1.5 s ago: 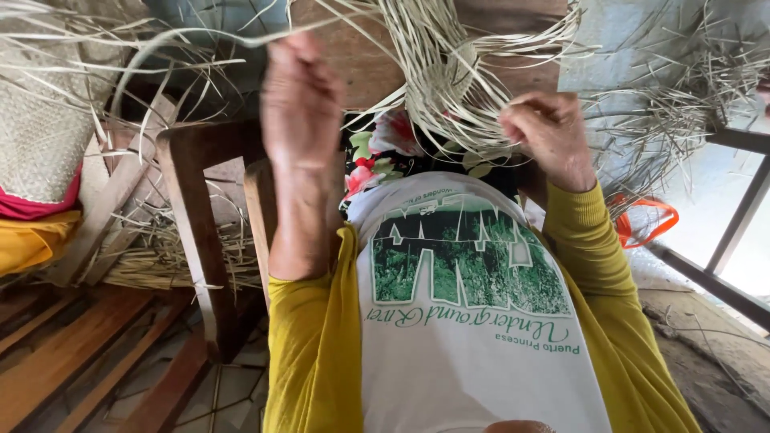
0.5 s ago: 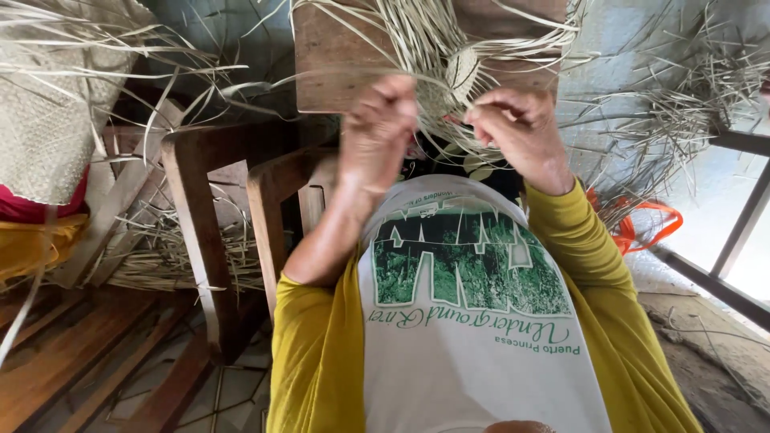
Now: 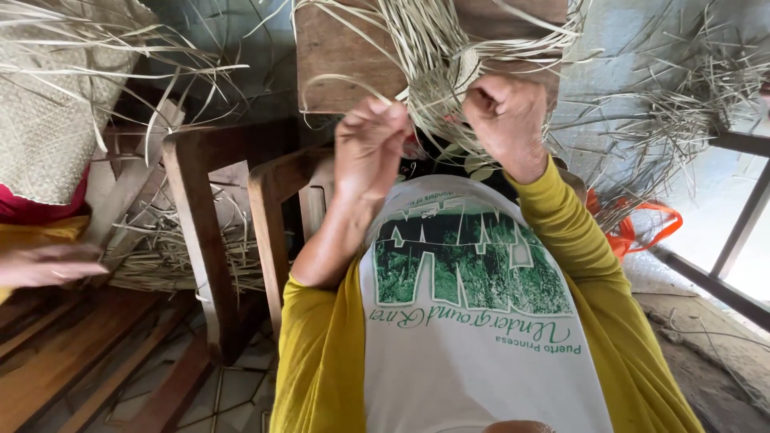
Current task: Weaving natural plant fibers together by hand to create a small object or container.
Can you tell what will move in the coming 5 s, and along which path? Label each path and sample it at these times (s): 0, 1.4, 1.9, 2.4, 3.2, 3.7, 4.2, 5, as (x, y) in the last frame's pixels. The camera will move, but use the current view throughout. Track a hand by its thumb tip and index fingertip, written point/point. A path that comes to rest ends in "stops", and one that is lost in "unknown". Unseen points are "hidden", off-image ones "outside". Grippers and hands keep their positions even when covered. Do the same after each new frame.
single pale fiber strip: (383, 99) (383, 157) (439, 181) (428, 114) (410, 127) (432, 135) (429, 94) (415, 137)
left hand: (396, 112)/(385, 113) (364, 136)/(377, 137) (444, 153)/(447, 173) (340, 96)/(378, 86) (248, 28)/(257, 53) (242, 28)/(259, 39) (326, 53)/(344, 71) (433, 106)/(437, 105)
right hand: (480, 87)/(470, 100) (542, 73)/(523, 60) (454, 149)/(427, 120) (471, 121)/(474, 129) (582, 222)/(564, 213) (605, 219)/(593, 218) (491, 115)/(495, 130) (446, 86)/(437, 88)

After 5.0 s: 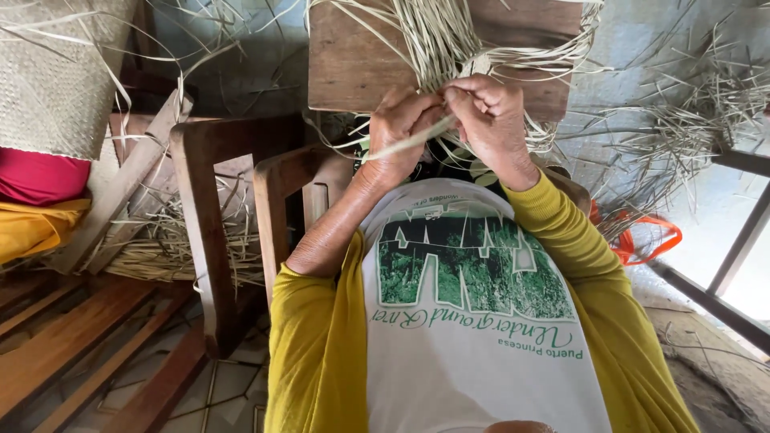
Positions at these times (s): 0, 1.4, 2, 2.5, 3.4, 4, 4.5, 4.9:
small woven straw piece with long loose strands: (464, 75) (468, 88) (455, 81) (454, 86) (449, 102) (442, 101) (445, 105) (444, 109)
left hand: (441, 106)/(445, 104) (415, 90)/(416, 90) (397, 88)/(396, 90) (400, 92)/(397, 94) (413, 95)/(417, 100) (412, 93)/(410, 107) (413, 95)/(418, 99) (411, 95)/(413, 108)
right hand: (455, 86)/(446, 88) (434, 148)/(435, 100) (414, 138)/(423, 95) (439, 131)/(444, 99) (406, 88)/(408, 86) (397, 78)/(405, 84) (416, 74)/(416, 88) (421, 78)/(415, 86)

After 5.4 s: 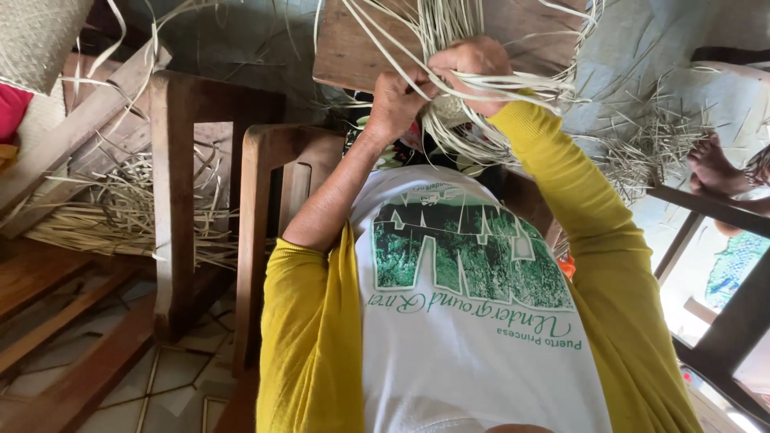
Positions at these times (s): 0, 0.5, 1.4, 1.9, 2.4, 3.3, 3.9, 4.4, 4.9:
small woven straw piece with long loose strands: (450, 106) (448, 108) (449, 111) (450, 113) (447, 113) (454, 100) (466, 89) (465, 86) (455, 94)
left hand: (440, 81)/(439, 88) (434, 87)/(437, 94) (442, 91)/(436, 98) (443, 100)/(447, 102) (435, 94)/(426, 104) (445, 80)/(448, 90) (438, 74)/(421, 89) (433, 84)/(427, 96) (390, 29)/(395, 33)
right hand: (430, 61)/(440, 83) (436, 89)/(442, 96) (479, 100)/(460, 101) (445, 73)/(446, 77) (453, 91)/(453, 100) (441, 103)/(458, 95) (658, 80)/(652, 87) (432, 145)/(441, 112) (452, 127)/(463, 139)

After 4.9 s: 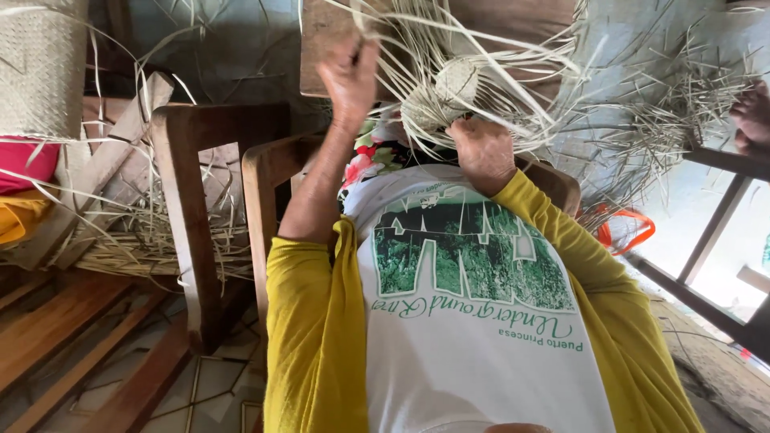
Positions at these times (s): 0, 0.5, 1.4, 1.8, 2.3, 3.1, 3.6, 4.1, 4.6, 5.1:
small woven straw piece with long loose strands: (443, 94) (439, 97) (437, 101) (445, 99) (457, 99) stops
single pale fiber strip: hidden hidden hidden hidden hidden hidden hidden (467, 113) (496, 98) (524, 84)
left hand: (368, 37)/(373, 40) (262, 7)/(300, 32) (403, 100)/(395, 97) (421, 96)/(415, 87) (418, 94)/(408, 98) (413, 92)/(377, 112) (395, 99)/(390, 98) (453, 122)/(462, 114) (366, 87)/(378, 86) (256, 61)/(257, 52)
right hand: (446, 126)/(459, 137) (439, 132)/(452, 141) (431, 136)/(444, 142) (430, 137)/(441, 142) outside outside (466, 90)/(465, 99) (471, 124)/(481, 137) (647, 121)/(629, 117) outside

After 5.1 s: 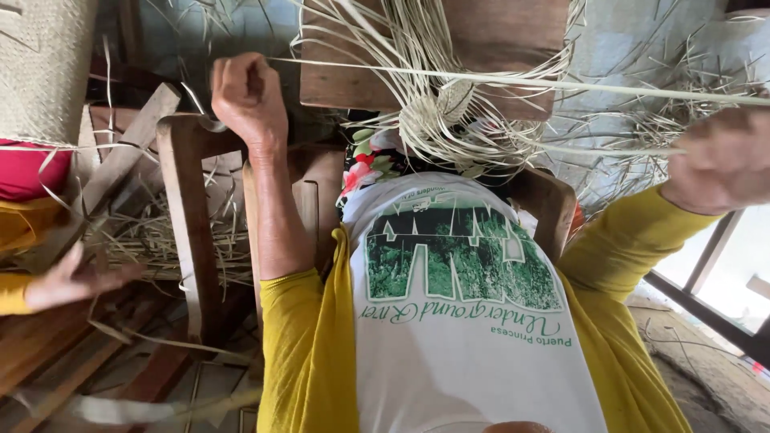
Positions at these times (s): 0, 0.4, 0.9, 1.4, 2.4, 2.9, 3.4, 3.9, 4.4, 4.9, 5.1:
small woven straw piece with long loose strands: (440, 108) (440, 108) (440, 108) (440, 108) (440, 108) (440, 108) (440, 108) (440, 108) (452, 106) stops
single pale fiber strip: (517, 82) (445, 101) (448, 89) (283, 81) (439, 111) (425, 148) (469, 155) (456, 98) (419, 87) hidden hidden
left hand: (259, 65)/(259, 57) (442, 116)/(444, 107) (412, 102)/(404, 105) (316, 96)/(312, 86) (439, 125)/(448, 112) (265, 7)/(274, 41) (255, 6)/(270, 46) (392, 71)/(385, 71) (443, 102)/(435, 111) (393, 110)/(389, 123) (418, 102)/(408, 114)
right hand: outside (453, 108)/(445, 117) (488, 78)/(473, 89) (579, 49)/(573, 46) (457, 108)/(462, 120) (584, 208)/(576, 197) (683, 254)/(670, 254) (501, 112)/(496, 107) (464, 80)/(463, 94) (635, 6)/outside (467, 119)/(457, 97)

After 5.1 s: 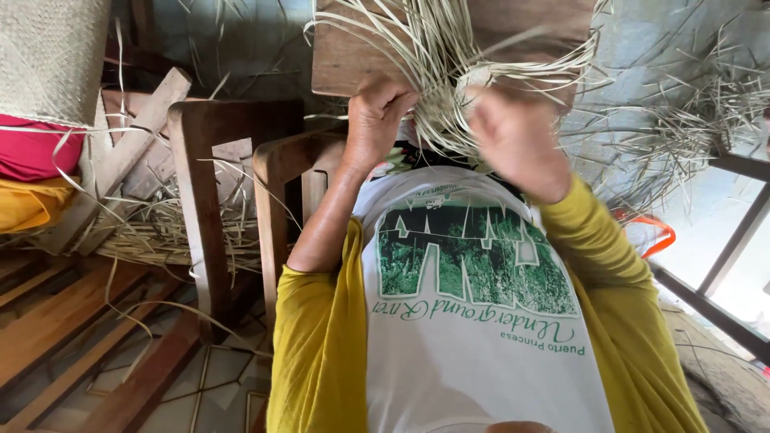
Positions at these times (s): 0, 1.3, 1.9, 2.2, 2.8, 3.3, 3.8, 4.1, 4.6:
small woven straw piece with long loose strands: (457, 96) (449, 103) (440, 112) (439, 110) (439, 115) (441, 114) stops
left hand: (418, 95)/(408, 108) (410, 99)/(401, 113) (414, 94)/(401, 110) (411, 95)/(416, 96) (414, 93)/(409, 111) (430, 96)/(425, 105) (428, 94)/(421, 105) (423, 89)/(426, 98) (432, 94)/(422, 108)
right hand: (469, 114)/(460, 92) (457, 133)/(465, 65) (409, 84)/(414, 90) (410, 80)/(416, 86) (418, 95)/(417, 98) (419, 80)/(416, 78) (424, 79)/(424, 83) (425, 83)/(434, 93) (425, 67)/(433, 87)

